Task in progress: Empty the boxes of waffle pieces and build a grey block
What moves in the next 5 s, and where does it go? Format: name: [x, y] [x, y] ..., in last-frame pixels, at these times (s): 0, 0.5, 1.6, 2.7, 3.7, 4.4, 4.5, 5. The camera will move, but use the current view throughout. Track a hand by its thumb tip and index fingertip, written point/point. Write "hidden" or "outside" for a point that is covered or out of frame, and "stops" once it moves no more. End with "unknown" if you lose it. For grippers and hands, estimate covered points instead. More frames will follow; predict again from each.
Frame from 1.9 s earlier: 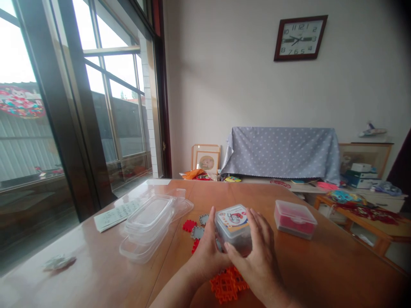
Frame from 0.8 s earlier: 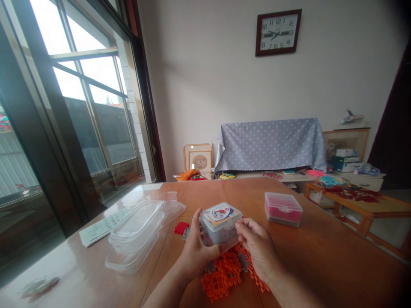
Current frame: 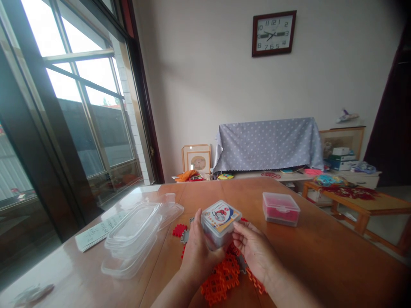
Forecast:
clear box with picture label: [220, 222] [222, 223] [214, 221] [209, 217] hidden [208, 215] [208, 214] [218, 195]
left hand: [221, 244]/[199, 210] [222, 247]/[200, 211] [209, 226]/[195, 216] [199, 233]/[190, 208] unknown
right hand: [235, 223]/[236, 223] [238, 220]/[241, 223] [236, 218]/[238, 218] [243, 219]/[247, 220] [236, 220]/[230, 218] [228, 217]/[223, 215] [227, 216]/[222, 214] [230, 194]/[228, 198]

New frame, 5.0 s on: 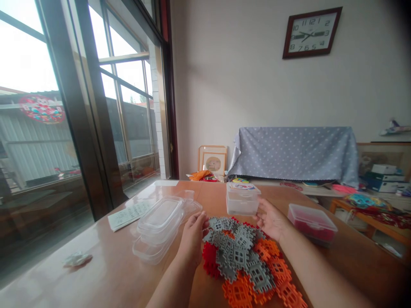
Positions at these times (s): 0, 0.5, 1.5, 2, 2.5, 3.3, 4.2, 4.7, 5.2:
plain clear hinged box: [311, 224] [311, 224] [311, 224] [311, 224] [311, 224] [305, 220] [296, 222] [249, 233] [244, 235]
pile of grey, red and orange waffle pieces: [242, 259] [239, 251] [249, 259] [246, 257] [248, 262] [243, 277] stops
left hand: [207, 212]/[206, 214] [222, 227]/[218, 223] [223, 248]/[222, 242] [221, 231]/[217, 230] [233, 238]/[229, 236] [237, 240]/[236, 237] [238, 242]/[236, 236] [252, 264]/[225, 209] [245, 252]/[232, 217]
right hand: [257, 199]/[253, 203] [246, 198]/[245, 204] [254, 233]/[251, 222] [249, 220]/[245, 218] [258, 240]/[251, 229] [292, 220]/[318, 208] [293, 218]/[309, 203] [248, 239]/[260, 209] [265, 234]/[268, 217]

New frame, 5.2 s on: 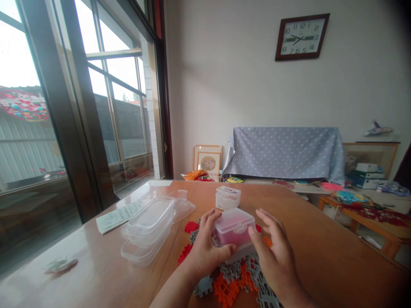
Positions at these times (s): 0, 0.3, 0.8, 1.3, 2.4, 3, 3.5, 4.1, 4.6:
plain clear hinged box: [234, 233] [235, 230] [237, 230] [236, 229] [235, 231] [235, 237] [232, 230] [234, 214] [229, 211]
left hand: [234, 249]/[223, 215] [233, 245]/[222, 216] [234, 249]/[225, 217] [235, 248]/[224, 216] [232, 242]/[216, 209] [218, 222]/[218, 212] [211, 214]/[219, 213] [200, 210]/[212, 208] [198, 214]/[209, 214]
right hand: [253, 230]/[257, 214] [253, 228]/[250, 227] [251, 228]/[249, 231] [251, 229]/[251, 236] [255, 229]/[251, 221] [256, 227]/[256, 221] [254, 226]/[246, 226] [254, 230]/[254, 214] [247, 232]/[245, 216]

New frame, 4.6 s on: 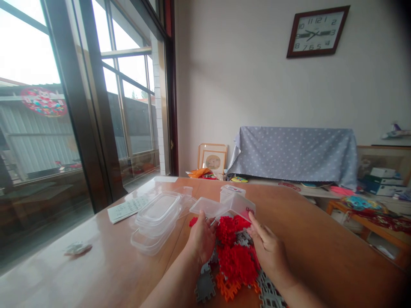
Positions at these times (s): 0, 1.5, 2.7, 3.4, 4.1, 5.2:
plain clear hinged box: [234, 209] [237, 204] [254, 214] [261, 204] [244, 186] [236, 186]
left hand: [203, 210]/[214, 210] [213, 211]/[213, 208] [235, 227]/[232, 204] [237, 246]/[240, 230] [232, 245]/[235, 237] [221, 241]/[221, 236]
right hand: [252, 230]/[250, 214] [260, 226]/[256, 211] [267, 219]/[267, 216] [274, 213]/[278, 214] [258, 184]/[257, 187] [254, 235]/[250, 229]

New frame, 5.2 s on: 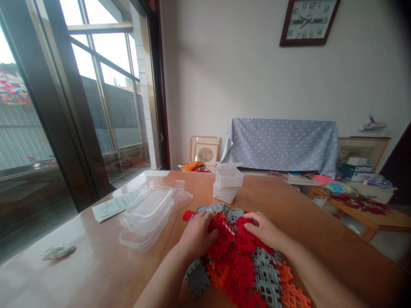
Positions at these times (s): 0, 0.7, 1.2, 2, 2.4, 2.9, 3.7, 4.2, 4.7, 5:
pile of grey, red and orange waffle pieces: [236, 252] [233, 249] [241, 249] [239, 232] [232, 242] [222, 244] [213, 239] [213, 242] [213, 244] [217, 240]
left hand: [214, 233]/[214, 229] [222, 237]/[212, 216] [210, 220]/[207, 212] [202, 213]/[199, 208] [202, 212]/[202, 213] [216, 221]/[205, 210] [219, 249]/[212, 219] [220, 250]/[211, 222] [203, 229]/[204, 215] [215, 221]/[213, 212]
right hand: [246, 224]/[243, 219] [242, 277]/[229, 227] [252, 225]/[243, 215] [226, 266]/[210, 241] [237, 225]/[233, 211] [230, 209]/[229, 204] [202, 211]/[202, 208] [213, 204]/[214, 204] [222, 214]/[221, 215] [234, 199]/[231, 202]

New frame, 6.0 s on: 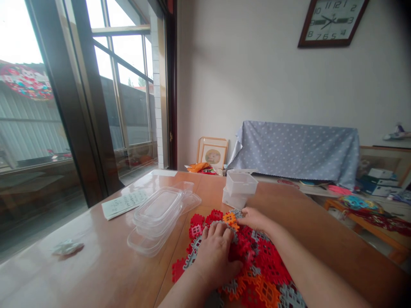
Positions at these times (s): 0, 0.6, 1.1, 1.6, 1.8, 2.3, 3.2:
pile of grey, red and orange waffle pieces: [243, 258] [241, 257] [240, 261] [245, 266] [248, 267] [243, 262] [236, 264]
left hand: [242, 268]/[235, 243] [237, 262]/[233, 244] [222, 241]/[226, 233] [215, 234]/[220, 223] [240, 242]/[231, 220] [240, 260]/[234, 226] [216, 219]/[211, 211]
right hand: [236, 222]/[238, 221] [237, 217]/[243, 221] [233, 205]/[239, 213] [260, 209]/[256, 213] [277, 252]/[271, 224] [269, 291]/[257, 240] [239, 238]/[231, 216]

